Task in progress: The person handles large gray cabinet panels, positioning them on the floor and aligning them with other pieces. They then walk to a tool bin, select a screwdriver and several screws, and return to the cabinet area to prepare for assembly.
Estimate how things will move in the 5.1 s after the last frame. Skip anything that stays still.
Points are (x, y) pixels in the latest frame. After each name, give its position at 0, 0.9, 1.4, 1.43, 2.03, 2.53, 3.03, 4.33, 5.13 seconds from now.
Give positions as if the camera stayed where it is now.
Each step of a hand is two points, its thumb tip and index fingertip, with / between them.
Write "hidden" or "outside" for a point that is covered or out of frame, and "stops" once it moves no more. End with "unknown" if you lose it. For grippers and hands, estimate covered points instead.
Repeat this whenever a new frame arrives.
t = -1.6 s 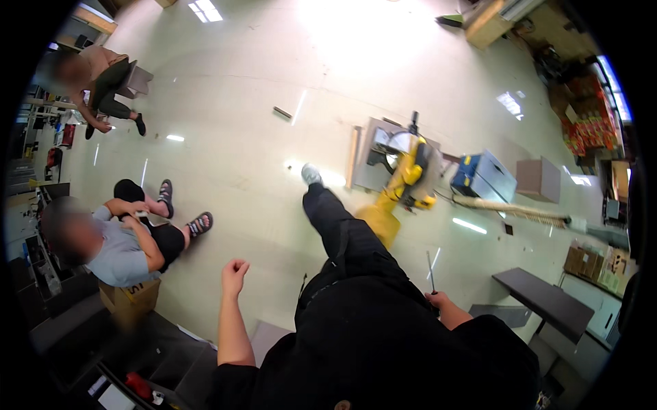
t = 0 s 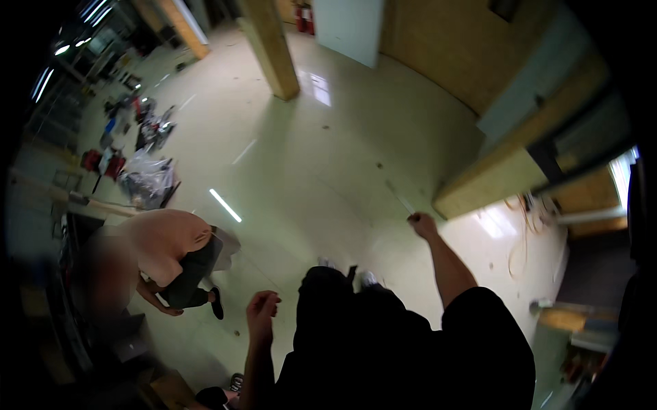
long screwdriver with green and orange handle: (404, 206) (310, 119) (204, 56) (208, 60) (211, 52) (164, 47) hidden (112, 112) (121, 124)
left hand: (272, 296)/(275, 295) (186, 130)/(191, 132) (164, 88)/(166, 86) (162, 85)/(164, 84) (152, 66)/(153, 65) (139, 63)/(139, 64) (132, 98)/(132, 101) (113, 98)/(113, 97) (105, 107)/(106, 106)
right hand: (409, 221)/(411, 222) (309, 127)/(314, 128) (206, 60)/(206, 61) (210, 63)/(211, 63) (209, 56)/(212, 56) (165, 49)/(166, 50) (164, 61)/(166, 61) (112, 111)/(113, 111) (120, 123)/(121, 122)

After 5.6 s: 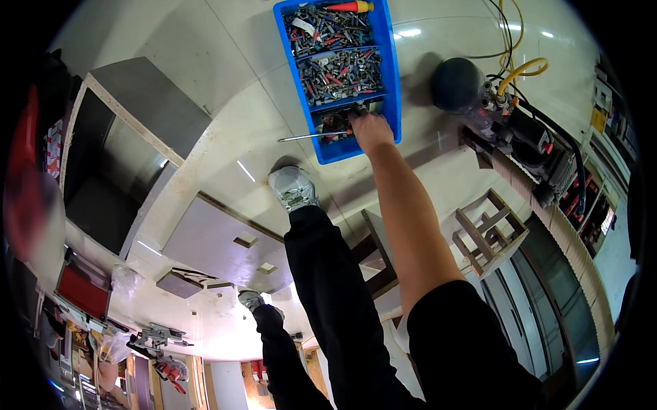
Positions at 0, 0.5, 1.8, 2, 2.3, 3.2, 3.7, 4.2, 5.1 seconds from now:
long screwdriver with green and orange handle: (331, 134) (334, 122) (396, 148) (413, 161) (345, 255) (247, 259) (249, 285) (248, 273) (285, 98)
handful of screws and cam lock fittings: hidden hidden (302, 297) (303, 286) (335, 272) hidden hidden hidden (324, 108)
left hand: outside (257, 399)/(262, 397) (289, 287)/(300, 282) (288, 276)/(302, 272) (329, 261)/(337, 256) (232, 256)/(262, 267) (223, 279)/(253, 291) (223, 266)/(250, 278) (304, 101)/(300, 119)
right hand: (356, 122)/(355, 123) (360, 130)/(364, 120) (379, 158)/(376, 152) (385, 186)/(385, 174) (345, 278)/(347, 265) (292, 244)/(285, 226) (333, 73)/(344, 72) (336, 84)/(344, 74) (352, 116)/(356, 92)

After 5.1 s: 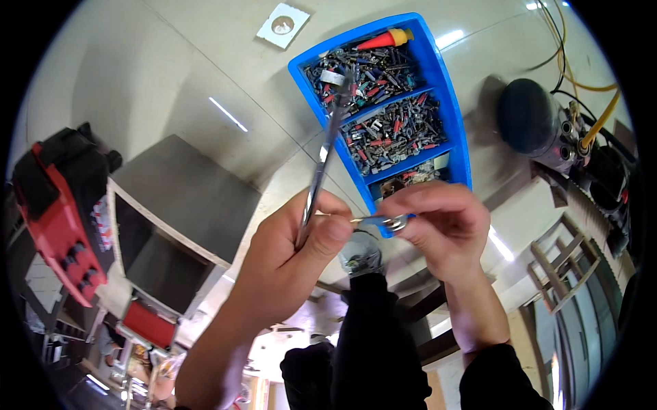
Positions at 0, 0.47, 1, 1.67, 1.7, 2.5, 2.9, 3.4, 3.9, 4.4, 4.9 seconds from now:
long screwdriver with green and orange handle: (308, 215) (310, 372) (225, 156) (374, 253) (374, 252) (238, 243) (226, 232) (232, 230) (245, 235) (253, 235) (317, 224)
handful of screws and cam lock fittings: (359, 220) (435, 367) (347, 164) (277, 209) (275, 210) (244, 231) (229, 218) (232, 213) (246, 216) (254, 220) (326, 226)
round silver cam lock: (395, 221) (479, 353) (401, 155) (435, 264) (436, 256) hidden hidden hidden hidden hidden hidden
left hand: (329, 224)/(333, 232) (410, 374)/(390, 385) (322, 110)/(313, 234) (419, 265)/(384, 302) (417, 255)/(388, 295) (242, 183)/(260, 216) (230, 172)/(249, 205) (230, 166)/(248, 198) (244, 170)/(265, 200) (254, 173)/(273, 204) (371, 218)/(379, 221)
right hand: (394, 229)/(397, 199) (473, 369)/(506, 331) (418, 186)/(429, 132) (440, 273)/(435, 246) (440, 264)/(435, 236) (339, 63)/(341, 57) (345, 56)/(355, 55) (375, 109)/(358, 97) (377, 150)/(379, 141) (378, 137)/(385, 130) (400, 240)/(392, 213)

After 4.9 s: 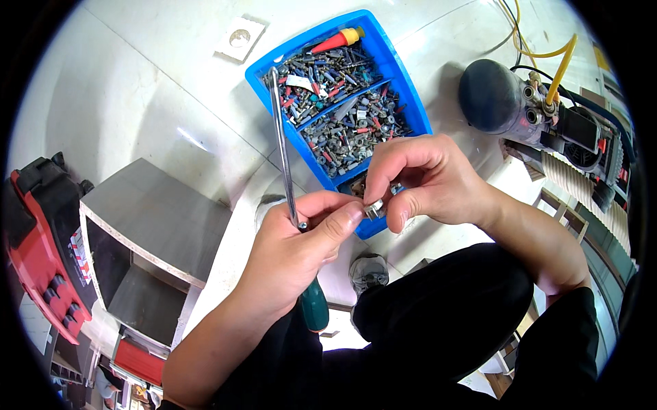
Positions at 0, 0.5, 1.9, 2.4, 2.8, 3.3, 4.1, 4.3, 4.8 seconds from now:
long screwdriver with green and orange handle: (295, 223) (305, 232) (271, 239) (295, 244) (313, 251) (291, 226) (302, 221) stops
handful of screws and cam lock fittings: (305, 224) (320, 238) (300, 224) (332, 239) (351, 255) (323, 211) (332, 206) stops
round silver cam lock: (374, 210) hidden (361, 162) hidden hidden hidden hidden hidden hidden
left hand: (351, 208)/(361, 213) (356, 216)/(366, 221) (288, 206)/(342, 173) (319, 225)/(362, 220) (340, 252)/(387, 244) (312, 212)/(358, 168) (317, 196)/(351, 180) (314, 196)/(348, 180) unknown
right hand: (387, 227)/(373, 199) (376, 252)/(371, 220) (372, 178)/(360, 142) (402, 129)/(399, 123) (397, 125)/(403, 123) (391, 166)/(388, 142) (399, 138)/(404, 134) (403, 132)/(405, 130) (398, 128)/(392, 111)

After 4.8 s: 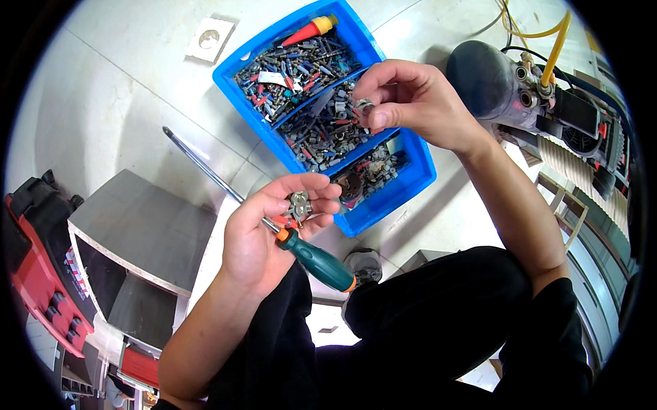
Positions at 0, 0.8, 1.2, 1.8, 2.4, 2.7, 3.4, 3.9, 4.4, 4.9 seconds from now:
long screwdriver with green and orange handle: (272, 226) (272, 225) (278, 232) (277, 230) (267, 232) (262, 228) (260, 227) (271, 221) (258, 213) (242, 207)
handful of screws and cam lock fittings: (302, 209) (304, 209) (317, 222) (302, 220) (305, 227) (286, 228) (284, 228) (296, 220) (286, 210) (271, 185)
round silver cam lock: (363, 107) (347, 176) (334, 217) (344, 209) hidden hidden hidden hidden hidden hidden
round silver cam lock: hidden hidden hidden hidden hidden hidden hidden hidden (331, 146) (327, 165)
right hand: (373, 121)/(366, 102) (360, 193)/(342, 165) (352, 235)/(331, 209) (353, 235)/(344, 197) (431, 82)/(411, 69) (398, 91)/(390, 81) (378, 98)/(368, 71) (350, 97)/(356, 88) (353, 146)/(323, 134) (359, 173)/(348, 154)

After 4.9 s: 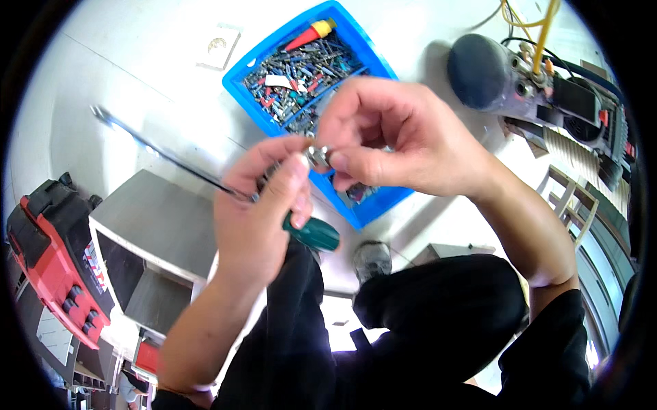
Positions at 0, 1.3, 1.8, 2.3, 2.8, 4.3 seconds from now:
long screwdriver with green and orange handle: (244, 197) hidden outside outside outside outside
handful of screws and cam lock fittings: (270, 176) hidden outside outside outside hidden

